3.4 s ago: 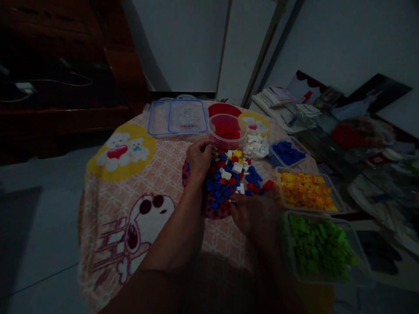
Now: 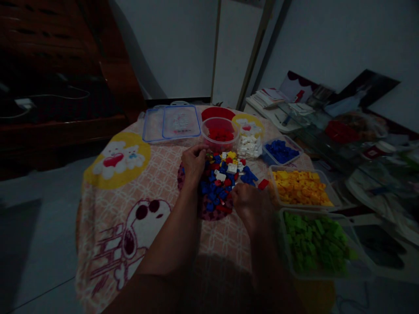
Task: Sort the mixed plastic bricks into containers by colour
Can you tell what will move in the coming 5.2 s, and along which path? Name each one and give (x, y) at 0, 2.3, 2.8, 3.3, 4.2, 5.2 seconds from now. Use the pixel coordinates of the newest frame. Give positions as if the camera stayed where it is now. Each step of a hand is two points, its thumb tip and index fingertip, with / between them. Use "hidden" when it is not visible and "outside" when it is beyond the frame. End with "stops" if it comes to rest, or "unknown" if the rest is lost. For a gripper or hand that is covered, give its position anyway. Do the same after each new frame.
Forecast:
white rectangular brick: (238, 183) hidden (250, 161) hidden hidden hidden

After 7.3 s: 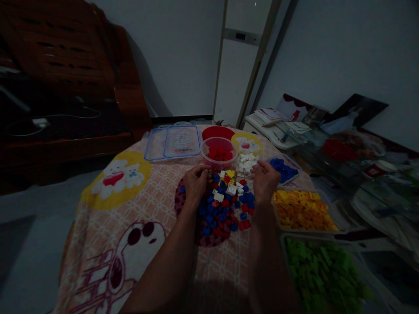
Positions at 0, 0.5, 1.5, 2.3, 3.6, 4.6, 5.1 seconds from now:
small white brick: (240, 190) (240, 190) (240, 190) (240, 190) (240, 190) (249, 174) hidden
right hand: (255, 167)/(254, 163) (248, 183)/(242, 182) (242, 183)/(240, 182) (245, 182)/(243, 184) (247, 174)/(243, 174) (248, 172)/(246, 175) (236, 181)/(236, 185)

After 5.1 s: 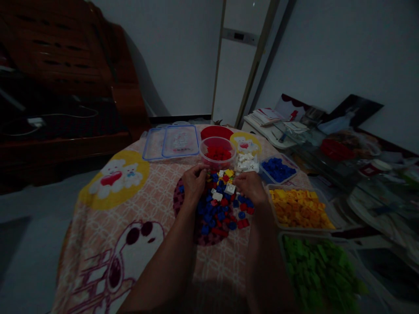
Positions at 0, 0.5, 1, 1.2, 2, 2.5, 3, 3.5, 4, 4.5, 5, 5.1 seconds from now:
white square brick: (230, 188) (230, 187) (242, 174) hidden hidden hidden hidden hidden hidden hidden hidden hidden
right hand: (234, 181)/(234, 184) (229, 195)/(235, 195) (236, 175)/(241, 168) (246, 169)/(252, 163) (240, 195)/(237, 196) (241, 191)/(239, 194) (252, 166)/(255, 165) (239, 190)/(236, 190) (238, 191)/(236, 193) (254, 169)/(252, 167) (229, 191)/(222, 192) (232, 193)/(229, 198)

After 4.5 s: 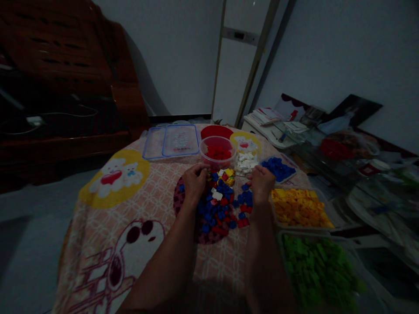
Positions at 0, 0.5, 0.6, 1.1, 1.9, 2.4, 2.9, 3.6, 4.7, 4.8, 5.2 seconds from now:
small white piece: hidden hidden hidden hidden hidden hidden hidden hidden (236, 174) (249, 165) hidden
right hand: (255, 169)/(253, 167) (229, 190)/(222, 191) (232, 193)/(229, 197) (238, 191)/(235, 197) (233, 189)/(233, 189) (234, 190)/(230, 191) (235, 186)/(233, 188) (232, 189)/(227, 190) (235, 179)/(232, 180) (247, 168)/(246, 162) (226, 193)/(223, 195)

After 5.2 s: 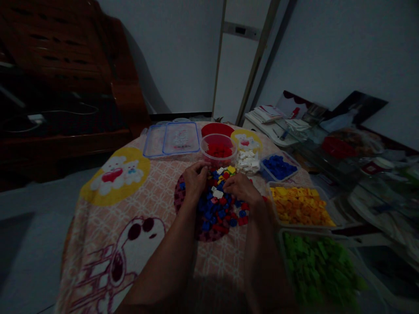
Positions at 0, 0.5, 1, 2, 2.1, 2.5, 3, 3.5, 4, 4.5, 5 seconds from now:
right hand: (227, 191)/(223, 193) (223, 195)/(221, 194) (226, 199)/(225, 198) (218, 198)/(216, 198) (215, 203)/(214, 202) (237, 195)/(232, 198) (225, 192)/(221, 194) (226, 195)/(225, 194) (250, 164)/(255, 156) (217, 204)/(215, 205) (219, 204)/(216, 203)

